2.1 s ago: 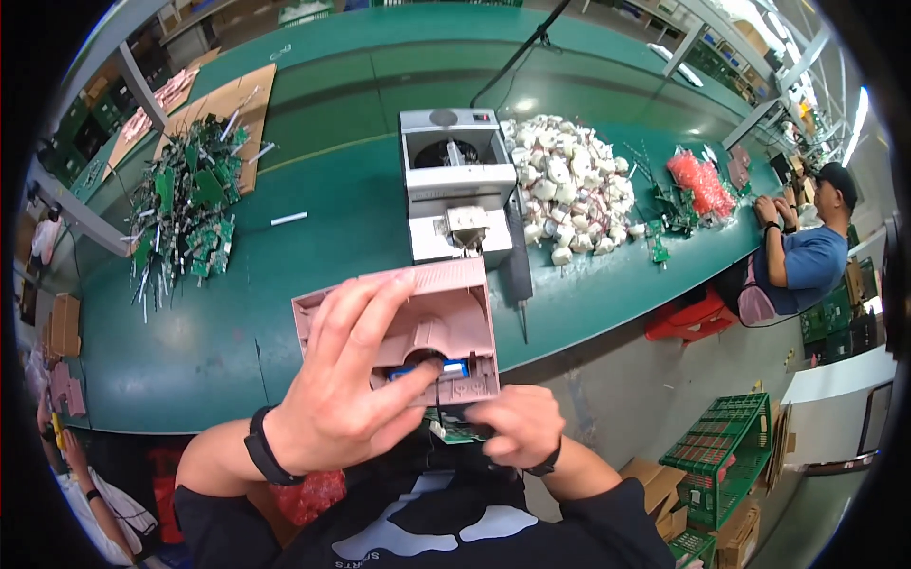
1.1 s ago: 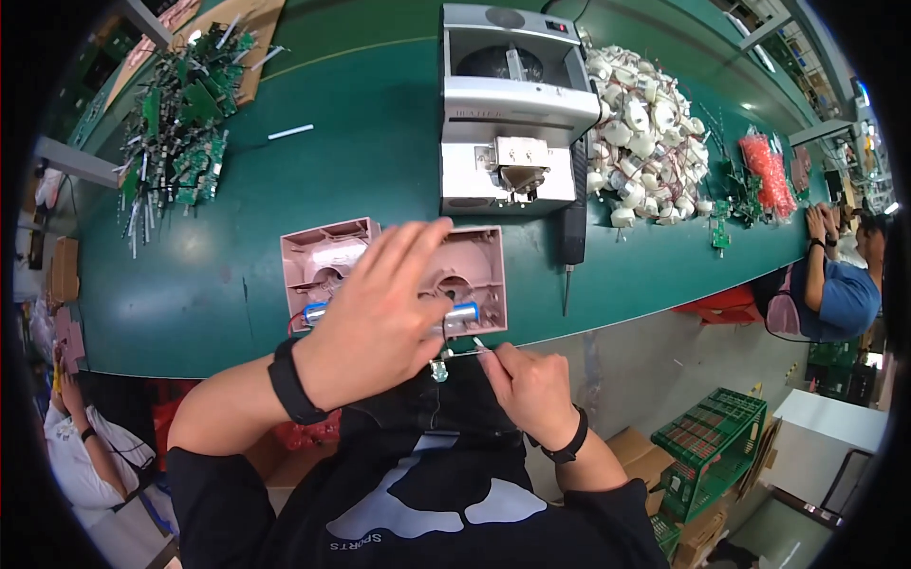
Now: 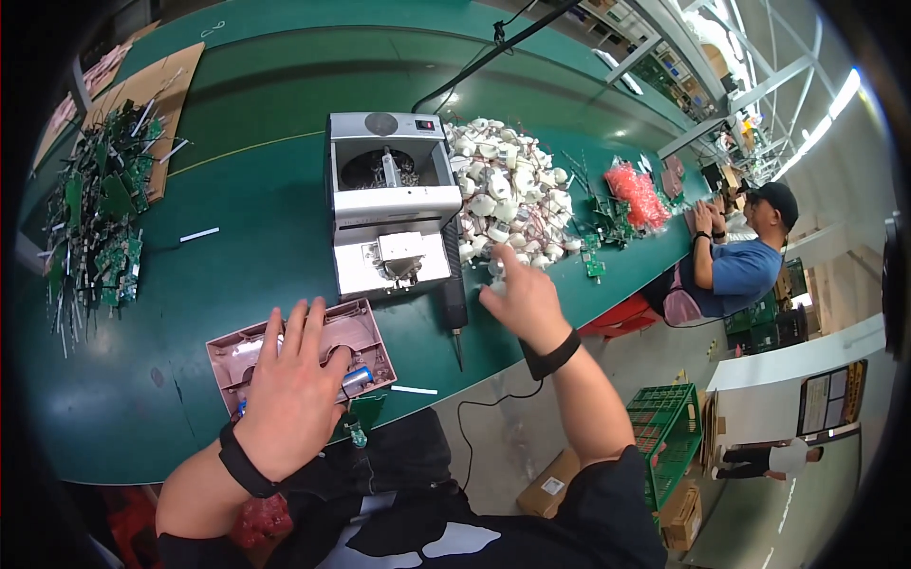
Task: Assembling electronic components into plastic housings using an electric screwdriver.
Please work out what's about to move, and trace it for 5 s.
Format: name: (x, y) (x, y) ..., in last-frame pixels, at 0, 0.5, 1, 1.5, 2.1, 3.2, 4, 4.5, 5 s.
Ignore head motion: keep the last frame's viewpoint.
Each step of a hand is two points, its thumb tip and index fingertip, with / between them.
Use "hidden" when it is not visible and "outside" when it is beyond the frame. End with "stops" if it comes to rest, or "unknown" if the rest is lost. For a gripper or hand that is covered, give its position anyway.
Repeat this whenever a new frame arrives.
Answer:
pink plastic housing with battery: (344, 350) (329, 365) (329, 365) (329, 365) (355, 345) (334, 336) stops
green circuit board with antenna: (363, 414) (346, 431) (346, 431) (346, 431) (365, 407) (379, 407) stops
green circuit board with antenna: hidden (289, 437) (289, 437) (289, 437) (321, 428) hidden hidden hidden (297, 436)
small white motor with wires: (498, 270) (562, 285) (417, 452) (405, 466) (448, 438) (329, 377) hidden hidden (316, 376)
small white motor with wires: hidden (555, 312) (401, 467) (378, 465) hidden hidden hidden hidden (276, 493)
left hand: (334, 403)/(334, 362) (444, 458)/(477, 410) (398, 436)/(421, 409) (398, 455)/(418, 446) (333, 350)/(333, 339) (329, 441)/(336, 405) (333, 428)/(347, 380) (326, 421)/(343, 378) (323, 507)/(283, 406)
right hand: (494, 284)/(499, 250) (561, 327)/(590, 253) (415, 471)/(423, 443) (414, 466)/(414, 463) (446, 436)/(464, 405) (365, 376)/(356, 362) (355, 385)/(347, 371) (334, 374)/(331, 373) (432, 378)/(411, 366)

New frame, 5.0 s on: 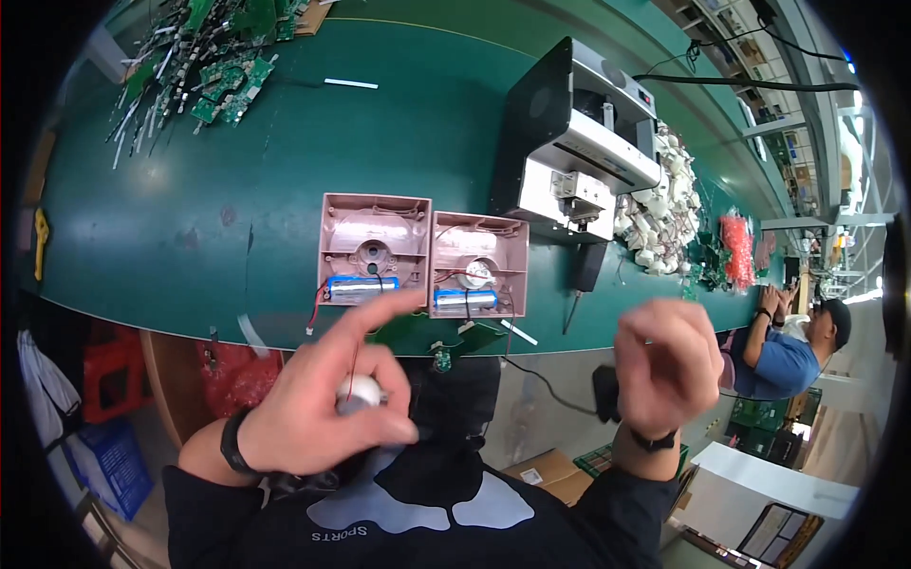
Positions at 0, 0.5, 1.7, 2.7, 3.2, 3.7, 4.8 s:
small white motor with wires: (359, 394) (406, 390) (426, 282) (378, 266) (370, 266) (381, 252) (391, 258)
black electric screwdriver: (588, 265) (588, 265) (588, 265) (588, 265) (588, 265) (588, 265) (702, 266)
left hand: (419, 429)/(409, 294) (460, 451)/(431, 271) (399, 375)/(381, 328) (372, 366)/(368, 322) (372, 372)/(373, 314) (343, 380)/(347, 335) (381, 262)/(393, 201)
right hand: (608, 326)/(617, 305) (422, 368)/(416, 348) (455, 305)/(457, 287) (418, 294)/(406, 273) (417, 289)/(400, 271) (460, 288)/(435, 256) (711, 259)/(703, 233)

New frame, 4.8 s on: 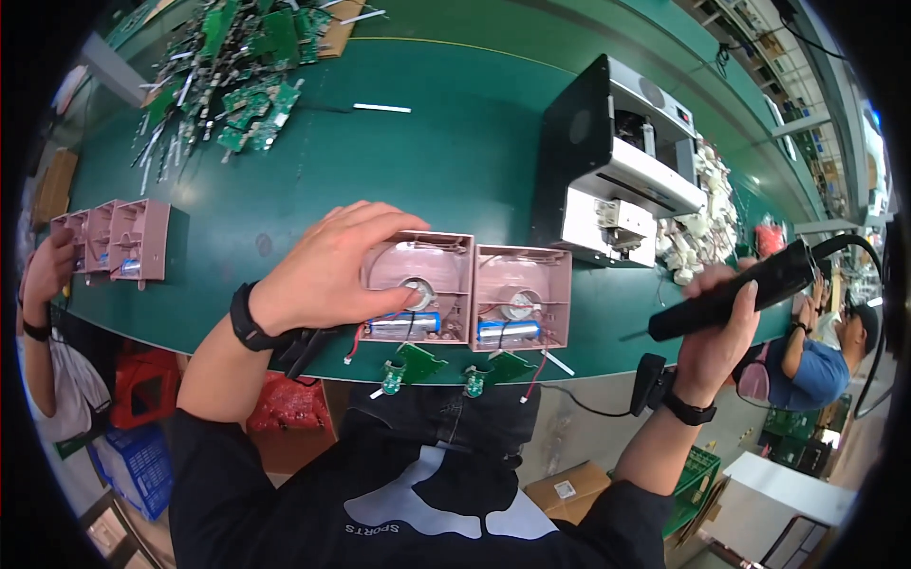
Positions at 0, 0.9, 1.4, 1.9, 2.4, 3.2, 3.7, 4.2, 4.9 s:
black electric screwdriver: (733, 294) (763, 228) (708, 342) (692, 334) (775, 310) (682, 361) (658, 347) (785, 296) (716, 382)
right hand: (742, 283)/(734, 254) (800, 188)/(774, 168) (734, 343)/(723, 274) (694, 317)/(690, 262) (833, 306)/(813, 256) (645, 423)/(693, 290) (621, 355)/(639, 279) (848, 293)/(824, 241) (789, 487)/(782, 320)

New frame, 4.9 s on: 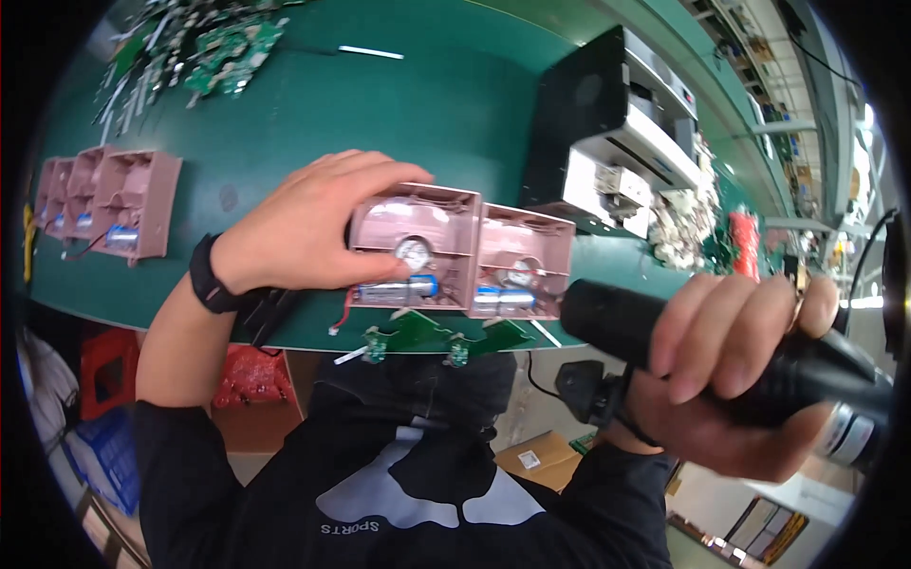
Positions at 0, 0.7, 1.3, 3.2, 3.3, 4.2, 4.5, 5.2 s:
pink plastic housing with battery: (413, 248) (407, 254) (402, 260) (403, 256) (396, 257) (374, 256) (384, 271) (448, 264)
small white motor with wires: (521, 272) (521, 272) (521, 272) (521, 272) (521, 272) (521, 272) (521, 272) (501, 264)
small white motor with wires: (413, 253) (413, 253) (413, 253) (413, 253) (413, 253) (413, 253) (413, 253) (391, 237)
black electric screwdriver: (726, 356) (519, 277) (630, 270) (692, 408) (644, 418) (364, 315) (789, 364) (648, 214)
right hand: (819, 450)/(815, 297) (555, 313)/(590, 194) (458, 251)/(521, 154) (849, 409)/(809, 234) (838, 419)/(780, 208) (386, 289)/(440, 143) (861, 356)/(845, 260) (668, 190)/(653, 181)

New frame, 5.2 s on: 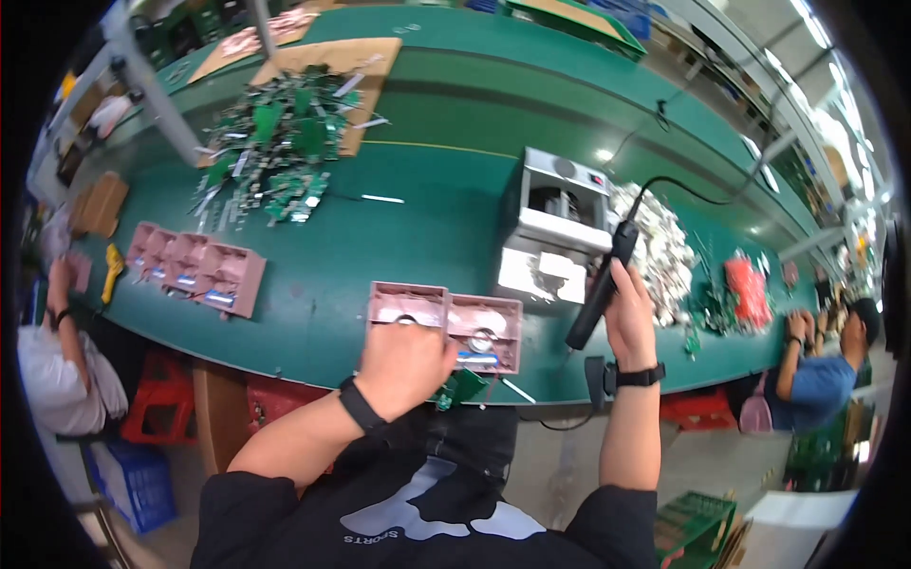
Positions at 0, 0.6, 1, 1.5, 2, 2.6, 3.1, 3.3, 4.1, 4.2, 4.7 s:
pink plastic housing with battery: (483, 334) (459, 286) (480, 128) (501, 104) (515, 109) stops
pink plastic housing with battery: (407, 316) (392, 228) (434, 91) (453, 89) (467, 100) stops
green circuit board with antenna: (461, 385) (427, 329) (460, 163) (486, 120) (506, 122) stops
small white motor with wires: (483, 339) (438, 309) (448, 162) (485, 118) hidden hidden hidden hidden hidden hidden hidden
small white motor with wires: (406, 321) (365, 269) hidden hidden hidden hidden hidden hidden hidden hidden hidden
black electric screwdriver: (602, 284) (580, 324) stops
pink plastic housing with battery: (229, 279) (229, 279) (229, 279) (229, 279) (229, 279) (229, 279) (241, 286) (267, 294) (446, 352) stops
pink plastic housing with battery: (185, 262) (185, 262) (185, 262) (185, 262) (185, 262) (185, 262) (194, 263) (216, 270) (361, 321) stops
left hand: (449, 343)/(424, 353) (401, 295)/(384, 309) (414, 151)/(396, 162) (469, 106)/(454, 108) (406, 224)/(405, 201) (340, 254)/(334, 224) (208, 276)/(197, 270) (234, 292)/(220, 278) (328, 245)/(329, 221) (301, 213)/(303, 188) (270, 186)/(274, 162)
right hand: (619, 260)/(610, 257) (623, 337)/(632, 327) (616, 366)/(617, 373) (607, 374)/(607, 386) (616, 358)/(614, 369) (576, 405)/(579, 412) (396, 393)/(400, 385) (391, 386)/(395, 370) (517, 376)/(534, 350) (521, 377)/(538, 352) (537, 386)/(551, 363)

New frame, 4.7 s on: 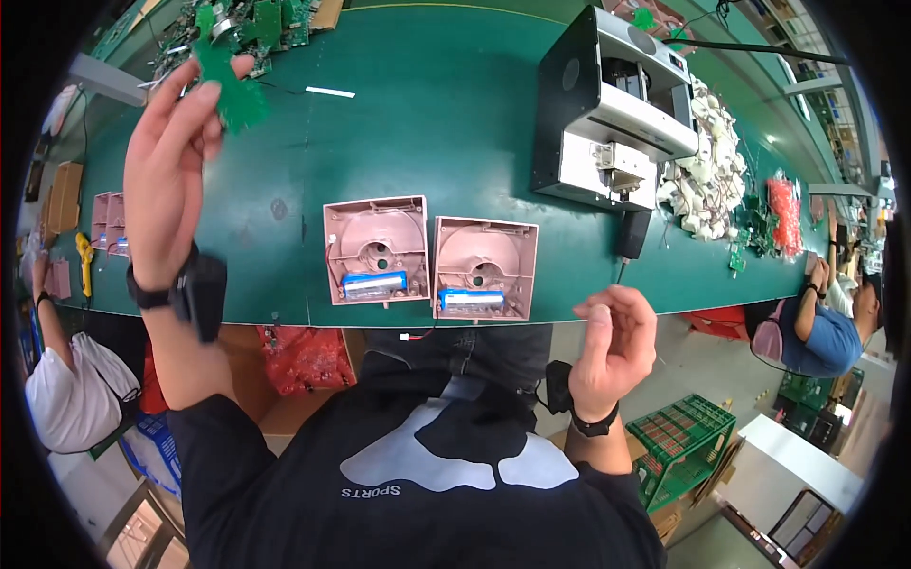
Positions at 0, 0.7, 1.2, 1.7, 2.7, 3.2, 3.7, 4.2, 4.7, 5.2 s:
pink plastic housing with battery: (484, 269) (484, 269) (484, 269) (492, 274) (495, 268) (511, 263) (507, 263) (495, 265) (526, 327) (509, 277)
green circuit board with antenna: (231, 88) (512, 417) (544, 380) (617, 446) (507, 445) (509, 387) (495, 369) (476, 368) (483, 419) (496, 368)
left hand: (205, 95)/(211, 63) (502, 418)/(515, 397) (483, 367)/(492, 304) (469, 309)/(510, 224) (474, 315)/(522, 230) (465, 330)/(504, 291) (460, 325)/(491, 299) (443, 326)/(496, 306) (472, 375)/(526, 360) (470, 333)/(504, 303)
right hand: (594, 310)/(611, 283) (531, 415)/(519, 392) (543, 413)/(547, 407) (565, 449)/(585, 422) (522, 425)/(527, 414) (499, 408)/(512, 388) (489, 410)/(502, 387) (497, 389)/(499, 393) (508, 319)/(515, 278) (499, 330)/(490, 329)

